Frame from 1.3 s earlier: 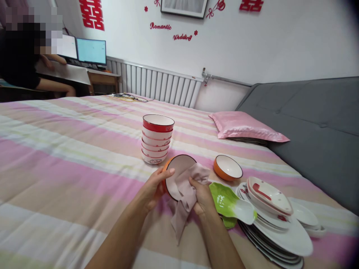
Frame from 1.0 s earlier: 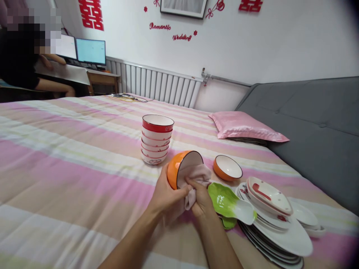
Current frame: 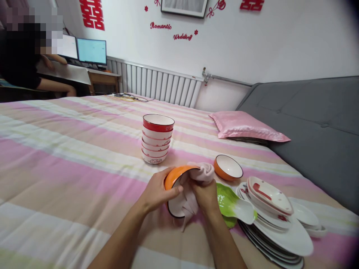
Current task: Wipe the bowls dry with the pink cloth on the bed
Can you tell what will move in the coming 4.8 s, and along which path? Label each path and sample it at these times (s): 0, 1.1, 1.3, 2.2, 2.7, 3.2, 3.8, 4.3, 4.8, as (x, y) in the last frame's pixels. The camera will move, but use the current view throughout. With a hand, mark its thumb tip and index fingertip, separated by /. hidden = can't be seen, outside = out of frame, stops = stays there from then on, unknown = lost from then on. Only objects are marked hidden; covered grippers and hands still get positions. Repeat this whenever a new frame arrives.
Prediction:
orange bowl with white inside: (182, 191) (188, 175) (189, 177) (184, 198) (183, 200) (195, 173) (189, 180) (184, 195) (179, 212)
pink cloth: (194, 191) (195, 181) (196, 184) (193, 197) (189, 198) (192, 193) (195, 187) (193, 194) (193, 204)
left hand: (184, 187)/(185, 171) (187, 193)/(180, 156) (187, 194)/(184, 160) (185, 195)/(188, 175) (177, 176)/(184, 166) (192, 194)/(185, 159) (186, 189)/(187, 166) (182, 181)/(185, 180) (185, 186)/(184, 194)
right hand: (188, 179)/(190, 179) (186, 178)/(190, 169) (189, 178)/(191, 173) (190, 181)/(188, 177) (189, 183)/(188, 182) unknown

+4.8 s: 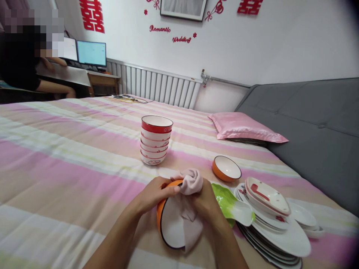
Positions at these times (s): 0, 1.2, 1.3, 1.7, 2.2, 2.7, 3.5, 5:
orange bowl with white inside: (176, 214) (191, 177) (191, 177) (189, 179) (189, 181) (187, 179) (182, 187) (179, 201)
pink cloth: (191, 205) (195, 184) (195, 184) (195, 185) (195, 186) (193, 185) (193, 190) (192, 198)
left hand: (182, 187)/(182, 195) (193, 197)/(187, 165) (192, 196)/(186, 165) (189, 194)/(187, 167) (188, 194)/(186, 167) (184, 184)/(185, 164) (180, 186)/(183, 168) (182, 192)/(183, 181)
right hand: (186, 190)/(177, 177) (194, 176)/(199, 172) unknown

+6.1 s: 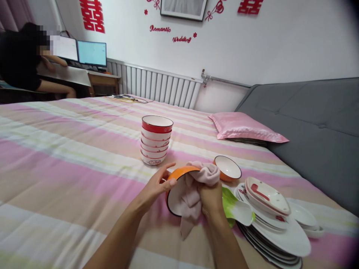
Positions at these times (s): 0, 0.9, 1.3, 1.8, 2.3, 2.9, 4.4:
orange bowl with white inside: (185, 191) (193, 177) (192, 180) (188, 186) (184, 191) (180, 196) (193, 179)
pink cloth: (194, 194) (196, 187) (196, 188) (196, 191) (196, 192) (195, 195) (199, 185)
left hand: (177, 179)/(176, 165) (190, 197)/(187, 166) (185, 197)/(185, 166) (181, 196)/(184, 168) (179, 193)/(184, 172) (180, 194)/(184, 178) (195, 205)/(186, 163)
right hand: (194, 177)/(195, 171) (194, 173)/(198, 171) (195, 175)/(200, 172) (196, 175)/(201, 167) (195, 175)/(200, 167) (191, 182)/(188, 174) (194, 175)/(198, 172)

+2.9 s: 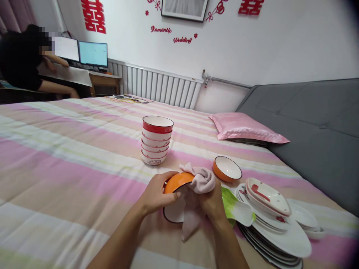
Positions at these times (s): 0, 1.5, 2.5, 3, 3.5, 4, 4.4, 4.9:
orange bowl with white inside: (180, 197) (193, 179) (190, 188) (188, 191) (186, 195) (184, 200) (183, 206) (183, 212)
pink cloth: (196, 195) (199, 185) (199, 193) (199, 193) (199, 196) (199, 198) (198, 196) (189, 195)
left hand: (180, 194)/(185, 179) (196, 205)/(186, 163) (186, 202)/(187, 167) (185, 202)/(187, 169) (185, 202)/(188, 173) (185, 202)/(188, 175) (187, 206)/(187, 189) (180, 207)/(175, 200)
right hand: (191, 182)/(189, 174) (194, 175)/(199, 173) (197, 174)/(202, 169) (198, 176)/(202, 171) (196, 177)/(199, 169) (193, 181)/(191, 172) (191, 187)/(185, 177) (185, 191)/(177, 187)

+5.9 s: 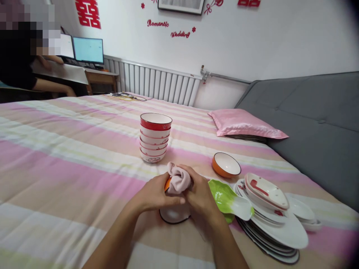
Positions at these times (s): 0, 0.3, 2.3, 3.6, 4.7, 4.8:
orange bowl with white inside: (175, 200) (176, 198) (182, 189) (178, 193) stops
pink cloth: (179, 180) (180, 180) (191, 238) hidden outside outside
left hand: (183, 202)/(180, 180) (179, 198)/(178, 177) (181, 219)/(187, 181) outside (144, 245)/(150, 239) (141, 234)/(147, 226)
right hand: (186, 188)/(176, 166) (190, 184)/(179, 164) (179, 193)/(172, 198) unknown

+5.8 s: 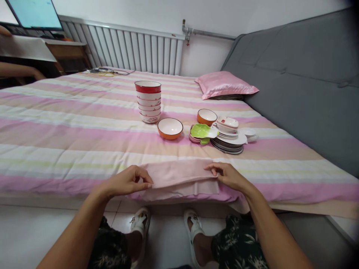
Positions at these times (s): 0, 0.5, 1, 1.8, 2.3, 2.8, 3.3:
pink cloth: (178, 179) (178, 178) (179, 179) (175, 182) (175, 161) (177, 162) (174, 168)
left hand: (152, 186)/(151, 190) (149, 191)/(150, 195) (148, 197)/(149, 201) (145, 172)/(144, 169) (140, 151)/(138, 153) (143, 147)/(139, 152) (178, 157)/(172, 154)
right hand: (221, 177)/(205, 170) (214, 183)/(209, 179) (218, 187)/(216, 189) (205, 166)/(205, 165) (216, 147)/(216, 150) (214, 145)/(215, 148) (181, 151)/(181, 153)

